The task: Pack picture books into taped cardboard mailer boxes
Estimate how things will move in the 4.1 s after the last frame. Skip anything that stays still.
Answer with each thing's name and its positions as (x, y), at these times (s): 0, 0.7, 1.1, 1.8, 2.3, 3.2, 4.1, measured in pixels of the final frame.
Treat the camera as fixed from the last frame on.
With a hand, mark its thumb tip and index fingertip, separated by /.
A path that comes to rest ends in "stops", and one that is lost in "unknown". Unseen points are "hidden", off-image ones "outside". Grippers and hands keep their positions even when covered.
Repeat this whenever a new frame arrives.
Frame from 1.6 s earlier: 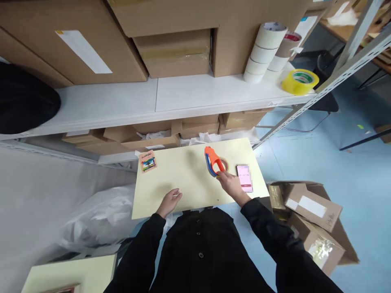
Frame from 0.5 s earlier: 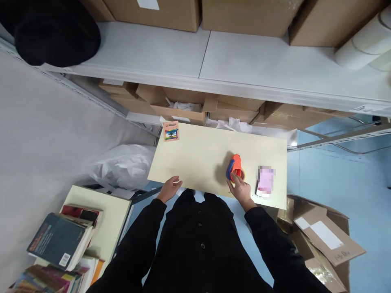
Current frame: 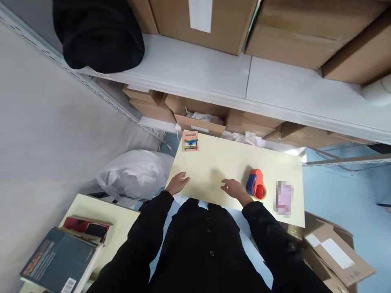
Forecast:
white foam wrapping sheet: hidden hidden hidden hidden (148, 184) (134, 182) (160, 187)
left hand: (189, 178)/(187, 174) (189, 157)/(187, 150) (190, 157)/(187, 150) unknown
right hand: (223, 187)/(221, 183) (195, 158)/(200, 148) (192, 158)/(197, 149) (160, 185)/(158, 183) (153, 184)/(149, 184) (138, 183)/(137, 174) (186, 192)/(191, 188)

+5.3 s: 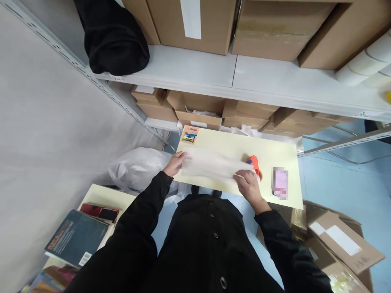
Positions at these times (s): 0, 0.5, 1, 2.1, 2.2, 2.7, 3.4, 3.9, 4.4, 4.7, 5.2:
small pink picture book: (190, 135) (190, 135) (190, 135) (190, 135) (190, 135) (190, 135) (191, 137) (212, 166) (220, 172) stops
white foam wrapping sheet: (212, 164) (209, 169) (203, 170) (205, 169) (205, 169) (202, 168) stops
right hand: (238, 180)/(230, 179) (224, 189)/(216, 182) (212, 190)/(208, 178) (220, 171)/(222, 162) (219, 169)/(221, 160) (193, 146)/(197, 142) (195, 142)/(195, 142) (216, 173)/(218, 174) (226, 179)/(225, 180) (226, 180)/(226, 180) (225, 181)/(230, 172)

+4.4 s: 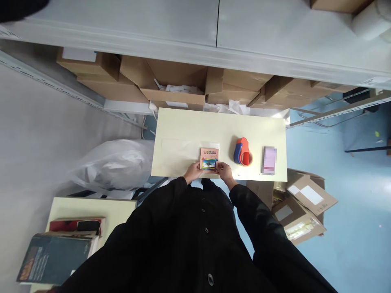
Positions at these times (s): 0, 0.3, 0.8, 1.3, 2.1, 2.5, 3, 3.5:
small pink picture book: (209, 160) (209, 160) (209, 159) (209, 161) (212, 160) (213, 155) (203, 154) (200, 156)
left hand: (204, 171)/(206, 166) (205, 171)/(205, 164) (205, 177)/(206, 167) (203, 179)/(204, 167) (210, 181)/(212, 167) (219, 166)/(222, 162) (200, 163)/(199, 159) (192, 166)/(191, 156)
right hand: (216, 166)/(216, 167) (217, 167)/(216, 166) (216, 169)/(220, 158) (215, 165)/(216, 159) (218, 165)/(221, 165) (215, 168)/(217, 164) (206, 170)/(203, 163) (206, 167)/(207, 161)

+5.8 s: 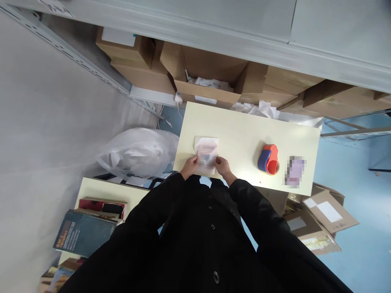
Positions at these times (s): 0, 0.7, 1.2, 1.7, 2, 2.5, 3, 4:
small pink picture book: (206, 154) (201, 136) (193, 115) stops
white foam wrapping sheet: (206, 154) (200, 137) (193, 114) stops
left hand: (201, 164)/(202, 163) (194, 151)/(194, 151) (187, 128)/(185, 132) (182, 133)/(181, 132) (180, 147)/(179, 146) (186, 168)/(186, 161) (191, 203)/(186, 193) (160, 249)/(156, 240)
right hand: (214, 163)/(214, 160) (208, 147)/(209, 144) (200, 128)/(200, 123) (205, 134)/(206, 128) (214, 152)/(216, 148) (223, 169)/(222, 165) (220, 171)/(218, 168) (170, 211)/(172, 201)

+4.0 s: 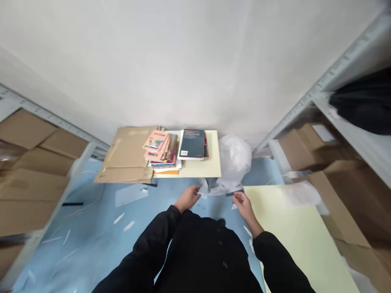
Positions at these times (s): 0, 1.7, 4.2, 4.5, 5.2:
brown cardboard mailer box: (125, 155) (125, 158) (302, 244) (296, 246) (320, 266)
left hand: (199, 196)/(200, 190) (104, 173)/(105, 175) (312, 223)/(312, 208) (319, 221)/(309, 210) (289, 229)/(317, 238)
right hand: (233, 197)/(234, 196) (117, 158)/(118, 145) outside unknown

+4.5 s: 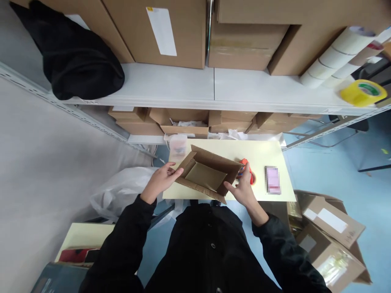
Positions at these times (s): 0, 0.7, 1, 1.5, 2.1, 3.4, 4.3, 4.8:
brown cardboard mailer box: (208, 173) (217, 168) (215, 167) (212, 165) (213, 167) (213, 164) (214, 174) (213, 183)
left hand: (181, 171)/(177, 167) (188, 192)/(195, 174) (190, 184)/(194, 171) (190, 183)/(195, 171) (188, 174)/(189, 174) (193, 171)/(192, 156) (193, 181)/(191, 166) (194, 188)/(192, 176)

